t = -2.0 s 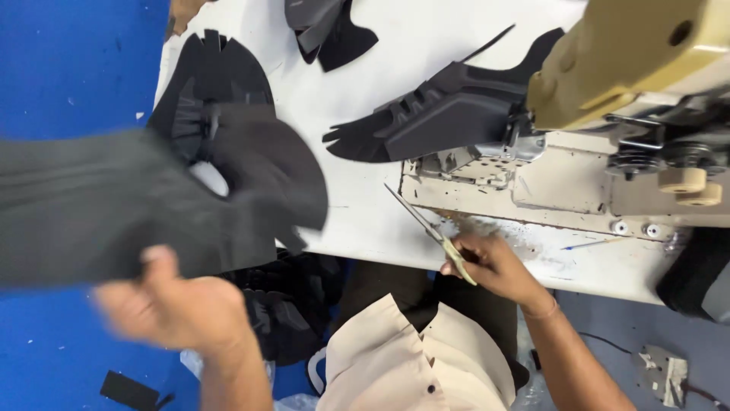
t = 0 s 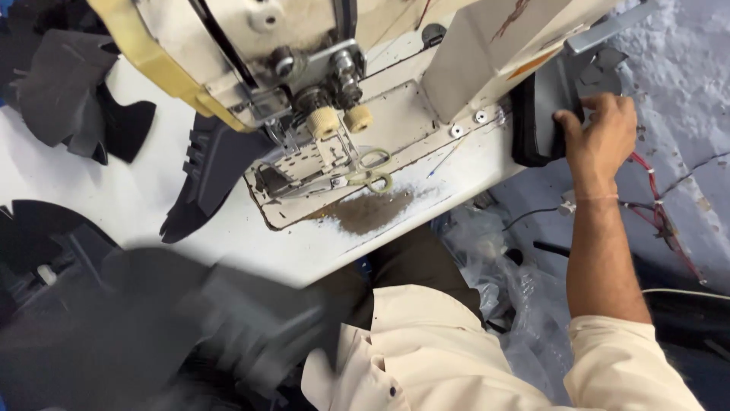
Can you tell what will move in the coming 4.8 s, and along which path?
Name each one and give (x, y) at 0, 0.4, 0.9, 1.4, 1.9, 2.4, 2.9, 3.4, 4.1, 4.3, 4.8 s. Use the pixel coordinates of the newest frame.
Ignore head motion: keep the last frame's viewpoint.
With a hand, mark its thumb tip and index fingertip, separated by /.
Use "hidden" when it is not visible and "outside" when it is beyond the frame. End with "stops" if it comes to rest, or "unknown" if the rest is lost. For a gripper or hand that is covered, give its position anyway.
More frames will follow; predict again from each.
black shoe upper: hidden (330, 288) (310, 287) (313, 282) (319, 282) (314, 286) (315, 287) (311, 287) (312, 292) (322, 272) (272, 262)
gray shoe side panel: (567, 89) (546, 126) (299, 330) (293, 329) (295, 326) (292, 328) (294, 327) (294, 330) (293, 327) (302, 299) (253, 274)
right hand: (565, 116)/(586, 104) (559, 148)/(568, 148) (323, 322)/(317, 315) (313, 327)/(307, 318) (340, 309)/(328, 285) (314, 329)/(299, 278) (315, 326)/(304, 281) (317, 328)/(306, 281) (330, 335)/(332, 272) (333, 309)/(340, 251) (282, 287)/(297, 230)

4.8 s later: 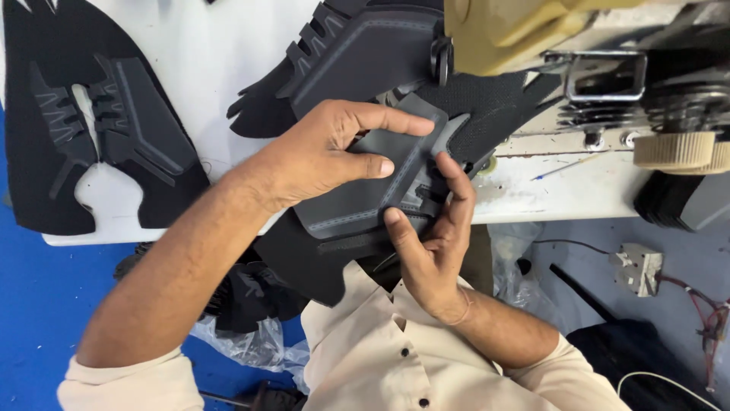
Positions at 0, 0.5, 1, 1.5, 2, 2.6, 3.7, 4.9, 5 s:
black shoe upper: (399, 183) (399, 159) (437, 156) (441, 125) (444, 106) (435, 103) (453, 74) (446, 70) (446, 70)
gray shoe side panel: (371, 185) (369, 159) (414, 160) (419, 133) (425, 109) (418, 109) (432, 55) (414, 70) (414, 70)
left hand: (391, 172)/(429, 127) (399, 139)/(437, 82) (422, 137)/(435, 95) (430, 100)/(426, 80) (430, 110)/(431, 77) (422, 138)/(432, 82) (446, 99)/(432, 32) (241, 11)/outside outside
right hand: (391, 214)/(443, 159) (405, 179)/(463, 125) (442, 178)/(496, 112) (448, 139)/(508, 69) (456, 117)/(518, 53) (455, 130)/(515, 66) (469, 142)/(551, 71) (503, 176)/(508, 152) (505, 179)/(507, 158)

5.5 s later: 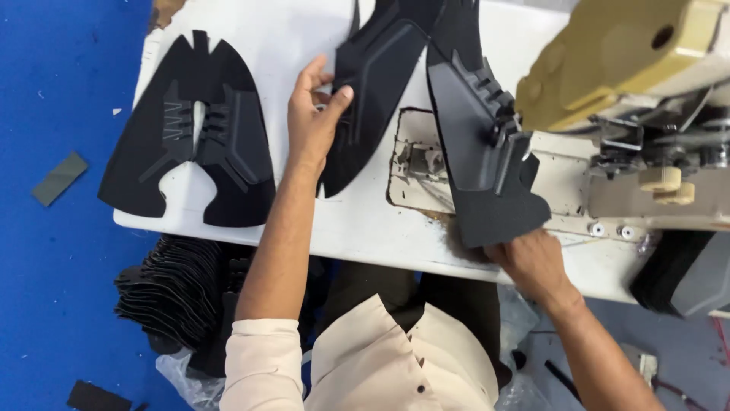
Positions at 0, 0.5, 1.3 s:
scissors with pale green handles: hidden (416, 164) (418, 197)
black shoe upper with gray panels: (374, 80) (357, 86) hidden
left hand: (350, 92)/(324, 57) (345, 104)/(332, 84) unknown
right hand: (493, 245)/(506, 245) (406, 204)/(404, 193) (436, 226)/(445, 209)

